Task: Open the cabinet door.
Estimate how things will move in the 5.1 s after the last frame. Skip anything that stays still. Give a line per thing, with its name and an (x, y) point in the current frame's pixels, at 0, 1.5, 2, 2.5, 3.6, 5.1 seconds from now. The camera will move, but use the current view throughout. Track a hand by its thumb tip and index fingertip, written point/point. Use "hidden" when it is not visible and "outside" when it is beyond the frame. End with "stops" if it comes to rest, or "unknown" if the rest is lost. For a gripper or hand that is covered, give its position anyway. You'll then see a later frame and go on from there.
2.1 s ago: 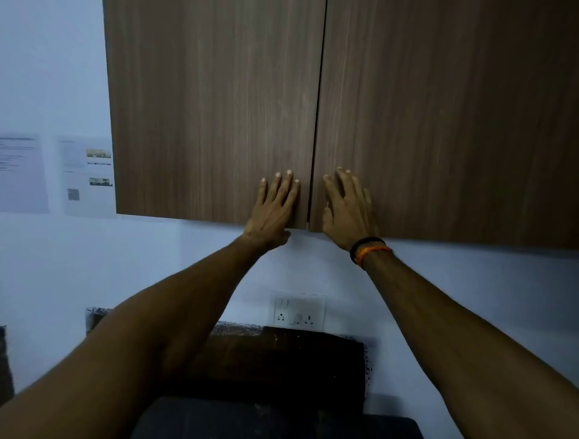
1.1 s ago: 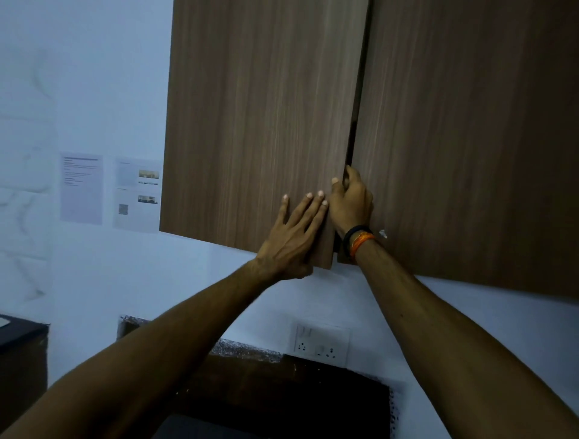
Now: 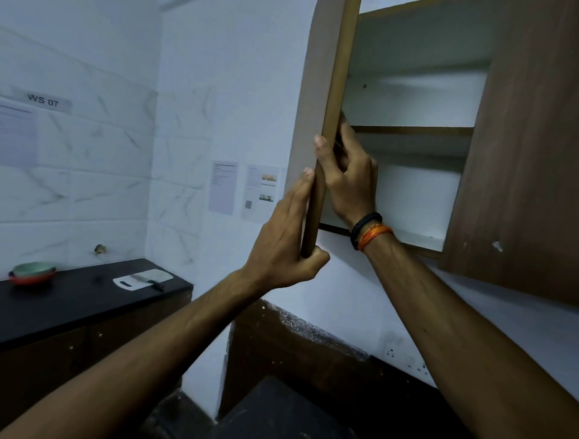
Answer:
wooden cabinet door with white inner face: (321, 118) (225, 97) (224, 94) (224, 111) stops
wooden cabinet door with white inner face: (525, 154) (525, 154) (525, 154) (525, 154) (525, 154) outside
left hand: (321, 243)/(309, 174) (125, 195)/(151, 153) (142, 204)/(154, 153) (233, 220)/(246, 183) (443, 253)/(435, 217) outside
right hand: (321, 138)/(338, 111) (174, 174)/(182, 136) (202, 196)/(194, 157) (305, 213)/(297, 183) (500, 238)/(502, 196) outside

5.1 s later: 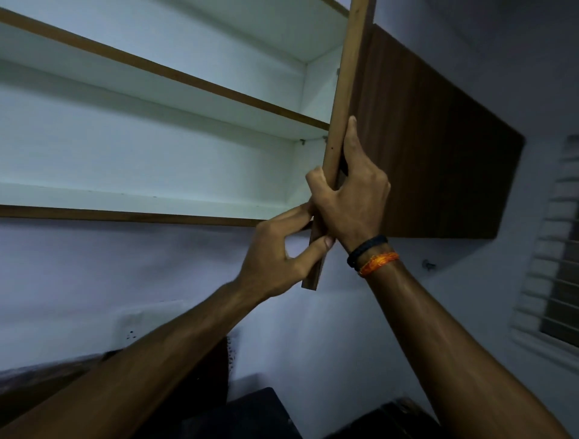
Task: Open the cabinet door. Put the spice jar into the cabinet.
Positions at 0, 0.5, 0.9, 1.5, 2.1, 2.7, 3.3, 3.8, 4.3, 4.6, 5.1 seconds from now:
wooden cabinet door with white inner face: (348, 118) (409, 133) (433, 132) (443, 141) (437, 152) (447, 167) (447, 167) hidden hidden hidden hidden
left hand: (328, 236)/(324, 212) (435, 279)/(410, 202) (467, 282)/(465, 220) (461, 287)/(471, 235) (446, 280)/(460, 232) (330, 262)/(336, 223) (199, 280)/(201, 237) (95, 366)/(91, 313) outside outside outside
right hand: (316, 162)/(357, 115) (429, 182)/(470, 138) (485, 196)/(537, 158) (519, 235)/(524, 189) (475, 236)/(497, 196) (362, 250)/(361, 213) (232, 266)/(230, 231) (134, 356)/(130, 314) outside outside outside

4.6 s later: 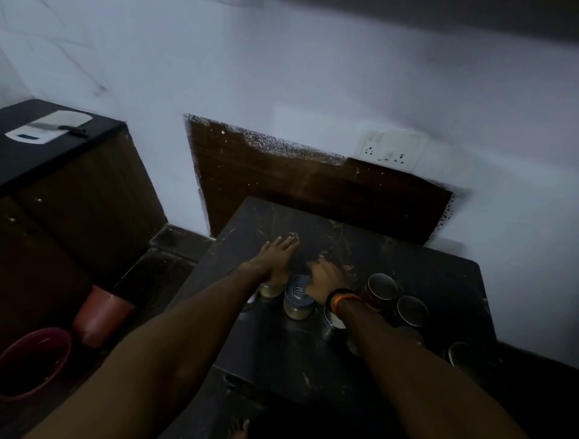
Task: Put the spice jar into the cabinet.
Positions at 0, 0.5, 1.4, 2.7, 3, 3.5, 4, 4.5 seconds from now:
grey-lidded spice jar labelled garam masala: (299, 298) (297, 295) (308, 257) (391, 125) (404, 106) outside outside outside
left hand: (291, 275)/(296, 239) (290, 292)/(293, 258) (288, 238)/(293, 239) (379, 146)/(361, 131) (392, 125)/(384, 106) (389, 31)/outside outside outside
right hand: (308, 284)/(308, 269) (282, 299)/(303, 275) (300, 252)/(317, 229) (400, 102)/(423, 83) (424, 80)/(420, 65) outside outside outside

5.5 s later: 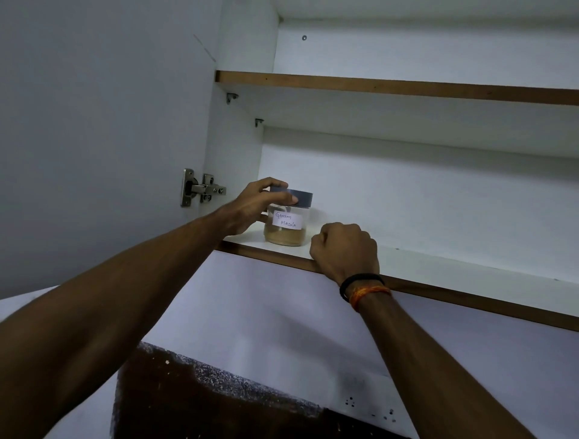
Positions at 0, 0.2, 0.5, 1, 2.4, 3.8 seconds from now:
left hand: (292, 201)/(289, 190) (285, 202)/(288, 193) (283, 200)/(286, 193) (280, 199)/(283, 194) (282, 255)/(281, 236) outside
right hand: (321, 232)/(327, 247) (316, 238)/(325, 251) (310, 236)/(322, 251) (313, 236)/(324, 250) (310, 277)/(315, 259) outside

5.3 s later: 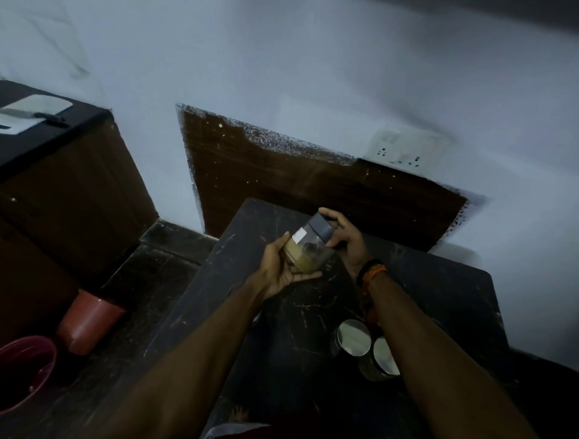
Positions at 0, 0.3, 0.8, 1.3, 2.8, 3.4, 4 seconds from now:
grey-lidded spice jar labelled coriander powder: (309, 244) (325, 225) (350, 195) (385, 99) outside outside outside
left hand: (290, 234)/(308, 239) (306, 222)/(317, 222) (339, 204)/(331, 181) (370, 110)/(363, 80) outside outside outside
right hand: (327, 242)/(319, 214) (333, 205)/(343, 194) (371, 170)/(349, 174) (422, 55)/(391, 67) outside outside outside

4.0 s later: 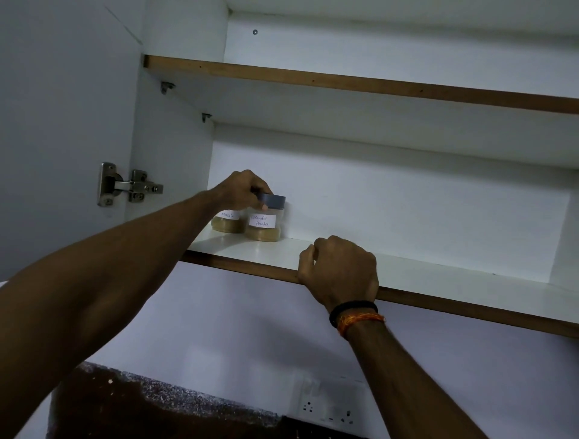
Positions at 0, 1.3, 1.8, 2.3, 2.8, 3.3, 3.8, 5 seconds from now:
left hand: (264, 208)/(268, 199) (272, 235)/(269, 212) (251, 282)/(256, 251) outside outside outside outside outside
right hand: (312, 248)/(320, 266) (315, 248)/(323, 269) (285, 307)/(296, 272) outside outside outside outside outside

